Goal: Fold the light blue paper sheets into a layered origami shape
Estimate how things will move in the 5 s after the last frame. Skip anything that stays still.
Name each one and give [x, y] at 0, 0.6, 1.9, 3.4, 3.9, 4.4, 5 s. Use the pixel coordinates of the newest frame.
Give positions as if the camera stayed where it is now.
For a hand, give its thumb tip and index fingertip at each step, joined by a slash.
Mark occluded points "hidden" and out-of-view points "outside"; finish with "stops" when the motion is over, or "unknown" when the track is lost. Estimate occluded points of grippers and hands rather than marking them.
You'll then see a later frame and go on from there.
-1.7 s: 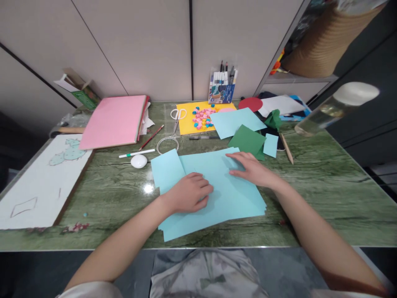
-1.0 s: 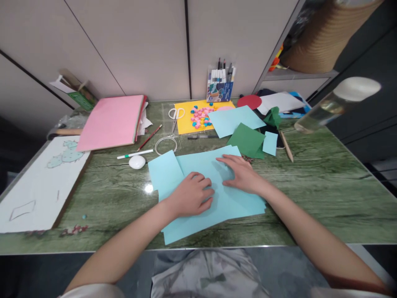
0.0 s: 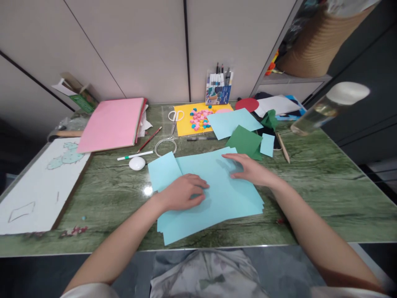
light blue folded paper sheet: [210, 182] [209, 183] [211, 182] [202, 189] [210, 199] [213, 215] [204, 193]
left hand: [204, 198]/[206, 200] [206, 196]/[211, 188] [202, 191]/[212, 188] [198, 169]/[191, 173] [207, 181]/[201, 180] [211, 192]/[211, 195] [199, 174]/[198, 178]
right hand: [231, 175]/[222, 155] [217, 186]/[210, 181] [217, 183]/[209, 178] [217, 186]/[217, 188] [216, 182]/[213, 183] [215, 193]/[216, 197] [226, 171]/[226, 175]

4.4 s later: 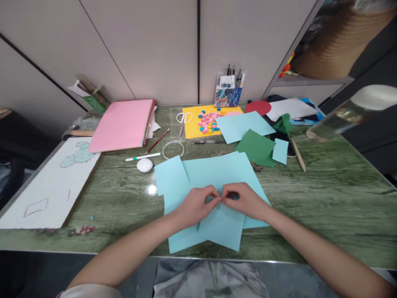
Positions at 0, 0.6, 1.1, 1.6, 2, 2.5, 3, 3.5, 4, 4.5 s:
light blue folded paper sheet: [222, 224] [213, 200] [217, 218] [226, 211] [222, 215] [222, 217] [226, 209] [224, 226] [215, 216] [220, 215]
left hand: [220, 199]/[220, 202] [208, 180]/[206, 184] [215, 194]/[217, 195] [204, 192]/[207, 191] [210, 185]/[211, 185] [208, 195]/[211, 197] [207, 179]/[207, 181] [218, 202]/[219, 206] [212, 192]/[210, 196] [214, 192]/[212, 196]
right hand: [225, 201]/[226, 205] [237, 178]/[236, 182] [222, 196]/[225, 201] [228, 189]/[231, 193] [226, 193]/[229, 196] [224, 193]/[227, 197] [231, 186]/[234, 189] [225, 200]/[223, 203] [237, 194]/[237, 197] [228, 191]/[229, 193]

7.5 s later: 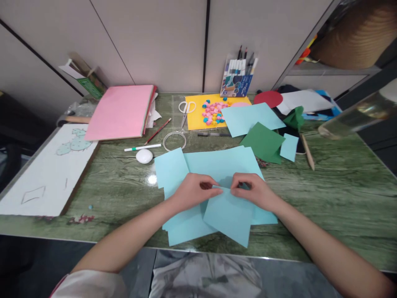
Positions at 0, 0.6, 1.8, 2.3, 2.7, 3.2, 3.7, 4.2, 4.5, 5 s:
light blue folded paper sheet: [230, 215] [214, 198] [217, 211] [215, 217] [216, 222] [215, 220] [218, 220] [221, 209] [218, 201] [217, 200]
left hand: [222, 191]/[219, 190] [209, 177]/[205, 181] [219, 192]/[220, 193] [222, 198]/[223, 199] [222, 201]/[223, 201] [223, 199]/[223, 201] [225, 199]/[226, 203] [222, 194]/[218, 190] [217, 184]/[207, 190] [216, 182]/[205, 188]
right hand: [231, 190]/[236, 195] [243, 186]/[248, 189] [224, 191]/[225, 192] [227, 196]/[227, 199] [229, 198]/[230, 202] [228, 199]/[229, 203] [229, 198]/[229, 203] [230, 185]/[234, 189] [234, 175]/[238, 182] [235, 173]/[239, 180]

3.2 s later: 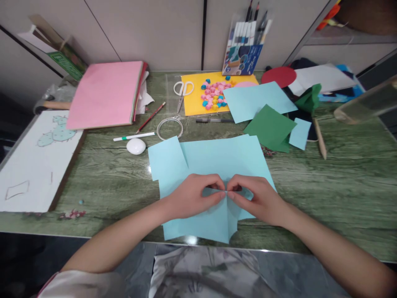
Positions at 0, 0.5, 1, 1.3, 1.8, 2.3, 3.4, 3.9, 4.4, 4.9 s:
light blue folded paper sheet: [215, 217] [219, 217] [222, 204] [219, 196] [217, 195] [225, 179] [227, 180] [227, 180] [226, 180] [220, 178]
left hand: [224, 194]/[224, 196] [227, 194]/[227, 198] [223, 188]/[219, 184] [217, 177]/[206, 184] [216, 175]/[204, 182] [213, 173]/[205, 172] [211, 168]/[197, 173] [210, 167]/[197, 173] [211, 167]/[197, 173] [210, 163]/[198, 170]
right hand: [230, 194]/[231, 198] [231, 193]/[231, 197] [232, 178]/[237, 182] [237, 167]/[241, 174] [239, 165]/[242, 172] [249, 153]/[254, 159] [251, 151]/[254, 160] [251, 152]/[254, 161] [250, 152]/[253, 159] [248, 154]/[246, 155]

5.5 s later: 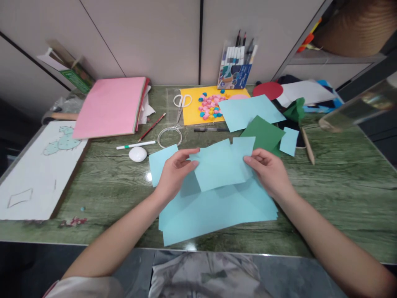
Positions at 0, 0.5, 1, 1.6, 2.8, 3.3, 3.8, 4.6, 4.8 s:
light blue folded paper sheet: [218, 166] [217, 169] [214, 167] [213, 167] [207, 163] [204, 160] [202, 158] [199, 153] [201, 157]
light blue paper strip: hidden hidden hidden hidden [236, 156] [235, 150] [238, 149] [259, 130] [300, 117]
left hand: [198, 162]/[198, 150] [199, 166]/[201, 165] [201, 168]/[205, 160] [205, 171]/[203, 158] [202, 168]/[201, 155] [206, 173]/[201, 148] [204, 170]/[203, 157] [201, 167]/[200, 153] [202, 169]/[203, 155]
right hand: [245, 158]/[249, 160] [243, 159]/[248, 161] [242, 160]/[247, 166] [243, 161]/[248, 167] [245, 159]/[242, 160] [241, 163]/[244, 164] [243, 161]/[246, 163] [261, 146]/[264, 147] [283, 133]/[279, 138]

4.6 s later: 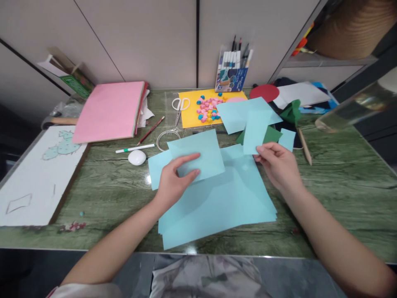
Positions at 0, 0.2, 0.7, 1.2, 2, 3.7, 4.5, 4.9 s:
light blue folded paper sheet: [197, 156] [200, 159] [198, 157] [168, 160] [150, 167] stops
light blue paper strip: [256, 132] [295, 119] [286, 134] stops
light blue rectangular paper sheet: [245, 113] [245, 113] [245, 113] [245, 113] [250, 115] [228, 233] [224, 183] [222, 192]
left hand: [199, 170]/[198, 156] [201, 172]/[201, 158] [196, 169]/[196, 153] [171, 168]/[166, 151] [181, 181]/[180, 161] unknown
right hand: [258, 148]/[261, 149] [279, 135]/[275, 139] [245, 158]/[243, 157] [247, 157]/[243, 156] [241, 139]/[242, 131] [259, 206]/[259, 206] [238, 164]/[242, 167] [236, 165]/[237, 161]

